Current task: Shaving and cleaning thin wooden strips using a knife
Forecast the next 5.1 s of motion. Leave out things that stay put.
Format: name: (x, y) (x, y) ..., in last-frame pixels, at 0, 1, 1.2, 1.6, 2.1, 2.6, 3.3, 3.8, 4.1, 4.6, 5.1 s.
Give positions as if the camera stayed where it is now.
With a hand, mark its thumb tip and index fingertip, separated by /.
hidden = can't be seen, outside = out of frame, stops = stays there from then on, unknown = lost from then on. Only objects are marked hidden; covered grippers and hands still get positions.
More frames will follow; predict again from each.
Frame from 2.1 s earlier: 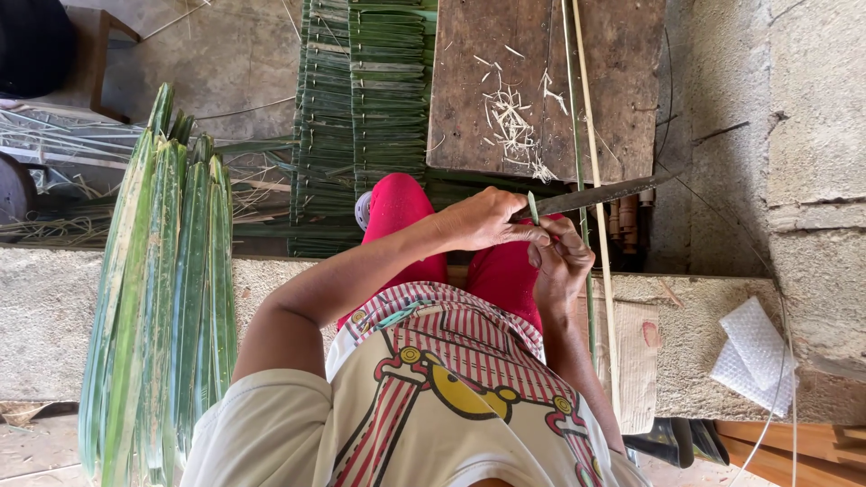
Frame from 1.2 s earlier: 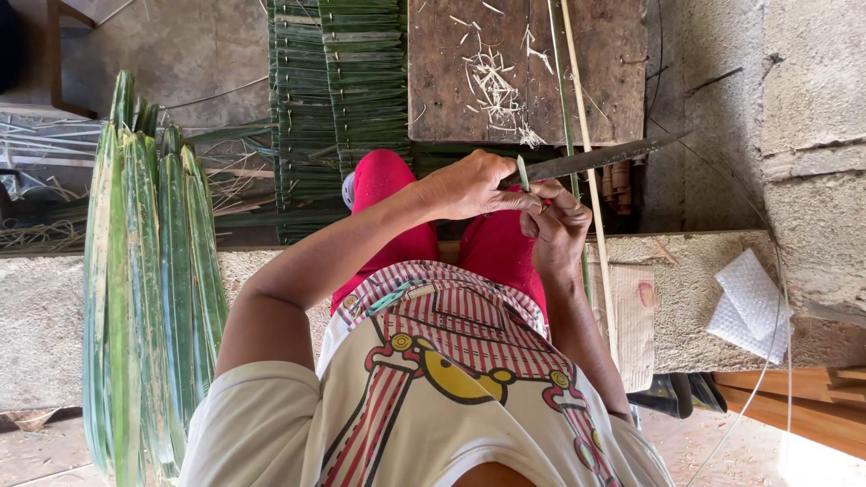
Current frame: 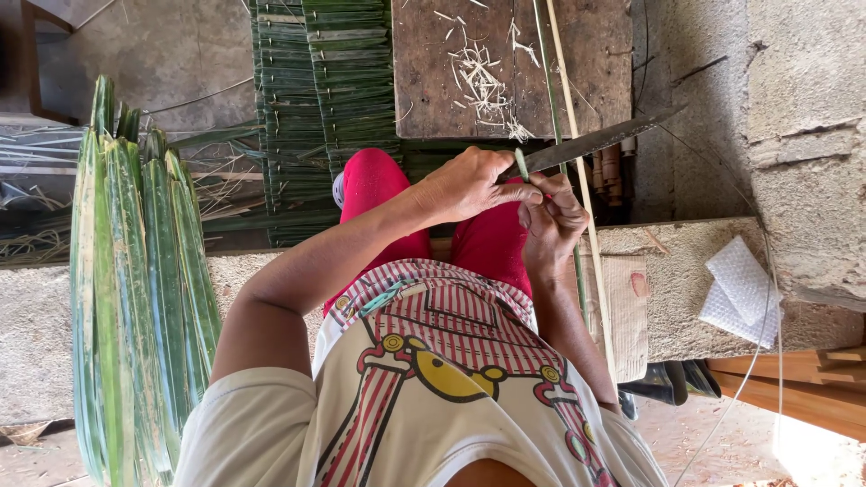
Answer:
long knife: (540, 160) (531, 144) (466, 108) (437, 87) (451, 61) (449, 49) (426, 75) stops
thin green bamboo strip: (525, 176) (522, 164) (529, 160) (523, 254) (533, 252) (544, 233) (493, 208) (473, 181) (452, 163) (465, 264) (492, 274)
left hand: (536, 192)/(501, 188) (531, 182)/(502, 184) (455, 120)/(462, 157) (436, 103)/(436, 99) (446, 73)/(445, 61) (447, 72)/(445, 58) (512, 300)/(523, 300) (507, 292)/(511, 297) (490, 299)/(509, 287) (409, 138)/(416, 107) (454, 136)/(446, 129)
right hand: (529, 185)/(527, 179) (525, 180)/(524, 169) (529, 175)/(526, 163) (510, 199)/(508, 193) (525, 202)/(524, 196) (548, 177)/(543, 170) (479, 74)/(471, 63) outside outside (434, 157)/(438, 148) (464, 152)/(465, 152)

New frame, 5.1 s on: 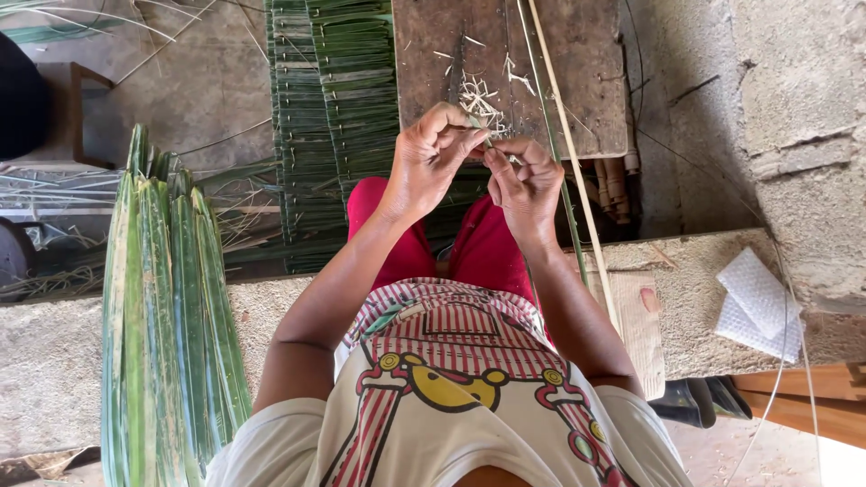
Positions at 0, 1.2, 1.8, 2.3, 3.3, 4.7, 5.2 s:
thin green bamboo strip: (525, 264) (533, 230) (534, 232) (536, 230) (537, 232) (538, 239) (530, 230)
left hand: (481, 136)/(473, 131) (501, 184)/(508, 180) (507, 202)/(516, 200) (503, 214)/(511, 211) (496, 224)/(498, 219) (485, 221)/(485, 214) (510, 169)/(523, 158)
right hand: (491, 152)/(491, 153) (541, 133)/(501, 141) (535, 138)/(522, 145) (543, 128)/(529, 136) (548, 124)/(535, 131) (555, 118)/(542, 126) (545, 107)/(531, 116)

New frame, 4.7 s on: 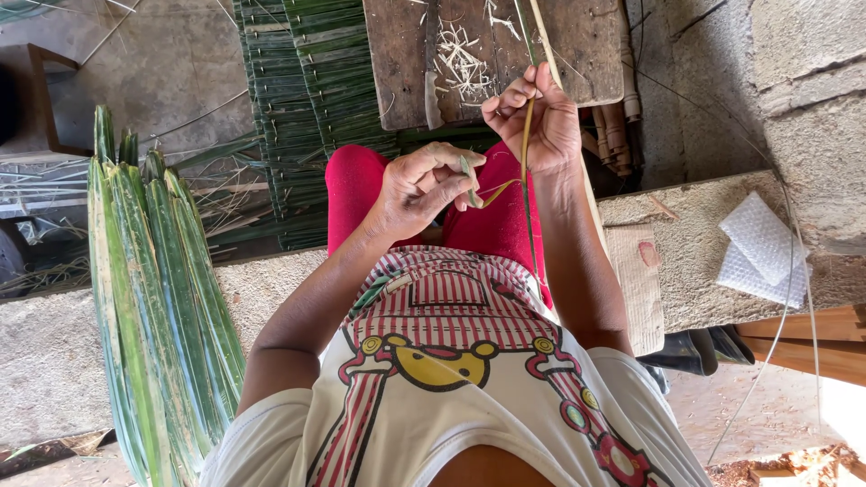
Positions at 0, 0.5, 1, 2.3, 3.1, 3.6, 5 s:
thin green bamboo strip: (526, 200) (518, 191) (521, 187) (525, 176) (525, 182) (515, 183) (514, 178)
left hand: (468, 183)/(467, 176) (494, 124)/(507, 111) (487, 127)/(497, 109) (472, 171)/(476, 159) (455, 160)/(463, 149) (480, 121)/(494, 82) (475, 86)/(478, 89)
right hand: (544, 65)/(530, 74) (533, 52)/(517, 63) (513, 71)/(477, 88) (559, 28)/(540, 35) (564, 37)/(546, 44) (551, 41)/(524, 51) (530, 32)/(514, 49)

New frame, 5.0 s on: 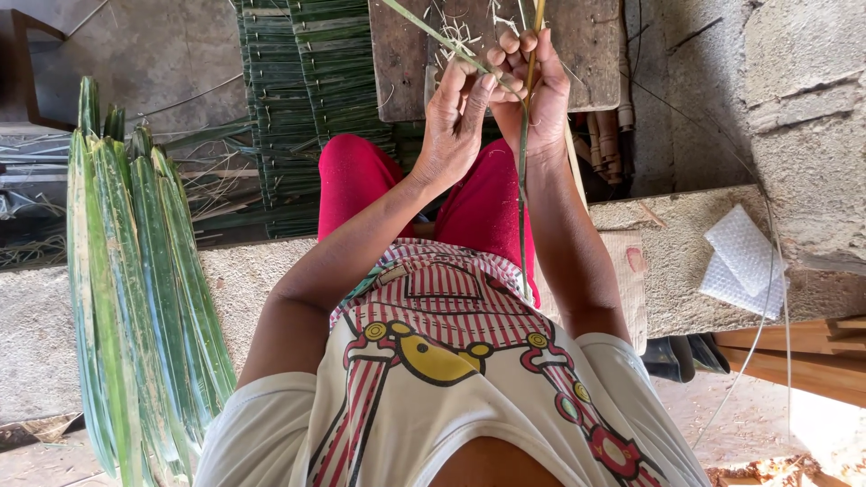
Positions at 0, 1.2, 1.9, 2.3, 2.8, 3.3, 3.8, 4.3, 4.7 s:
thin green bamboo strip: (522, 176) (519, 177) (525, 179) (524, 180) (523, 182) (519, 177) (521, 172) (517, 166) (515, 160)
left hand: (492, 81)/(494, 84) (473, 89)/(481, 94) (466, 97)/(473, 101) (458, 105)/(469, 104) (455, 104)/(468, 98) (494, 106)/(506, 103) (507, 121)/(512, 130) (512, 134)/(507, 135) (518, 76)/(510, 68)
right hand: (546, 32)/(529, 48) (550, 38)/(532, 46) (559, 42)/(542, 46) (560, 39)/(546, 47) (565, 45)/(549, 50) (547, 45)/(525, 54) (544, 42)/(524, 52) (525, 59)/(471, 51) (520, 25)/(490, 33)

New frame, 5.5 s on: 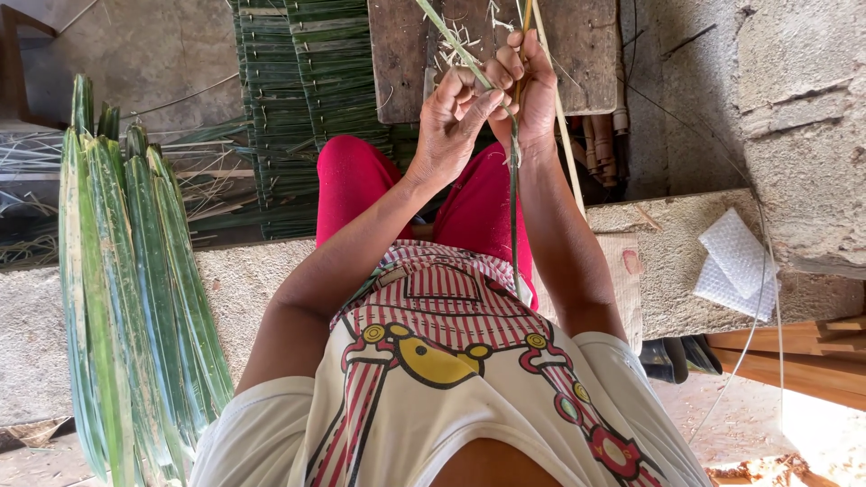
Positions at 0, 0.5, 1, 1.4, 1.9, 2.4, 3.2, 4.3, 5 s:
left hand: (497, 97)/(488, 101) (491, 102)/(483, 106) (484, 105)/(474, 107) (480, 103)/(471, 107) (477, 98)/(468, 103) (473, 96)/(461, 101) (491, 93)/(501, 100) (501, 89)/(500, 100) (493, 92)/(487, 100)
right hand: (532, 33)/(516, 41) (536, 38)/(526, 49) (538, 40)/(525, 49) (539, 46)/(528, 55) (548, 54)/(537, 62) (551, 65)/(540, 71) (533, 44)/(508, 56) (524, 45)/(503, 75) (526, 50)/(509, 76)

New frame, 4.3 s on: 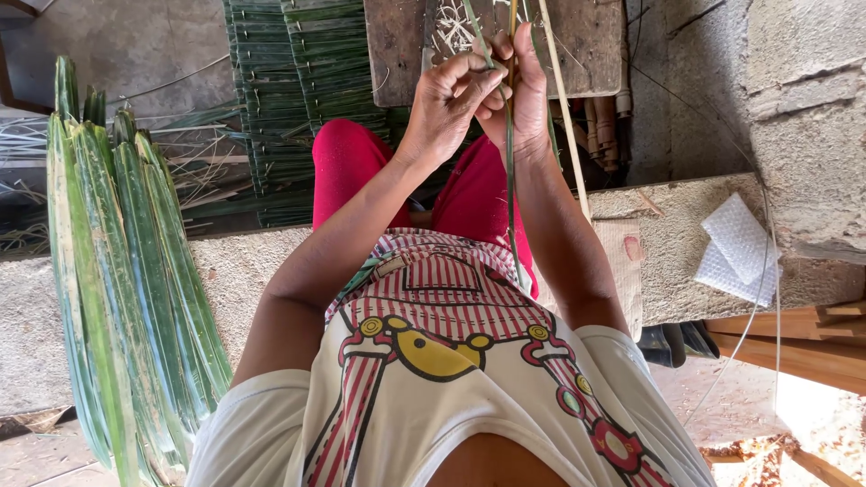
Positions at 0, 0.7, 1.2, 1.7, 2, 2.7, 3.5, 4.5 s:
thin green bamboo strip: (510, 160) (505, 159) (505, 158) (505, 157) (505, 157) (507, 157) (495, 147) (495, 144)
left hand: (502, 76)/(500, 86) (493, 78)/(487, 87) (489, 78)/(489, 84) (483, 75)/(480, 86) (479, 74)/(479, 81) (489, 33)/(491, 45) (491, 67)/(498, 64) (486, 57)/(494, 56)
right hand: (526, 28)/(503, 59) (528, 33)/(509, 60) (539, 38)/(513, 63) (546, 37)/(522, 62) (546, 38)/(524, 65) (511, 26)/(500, 60) (505, 33)/(478, 24) (511, 22)/(478, 16)

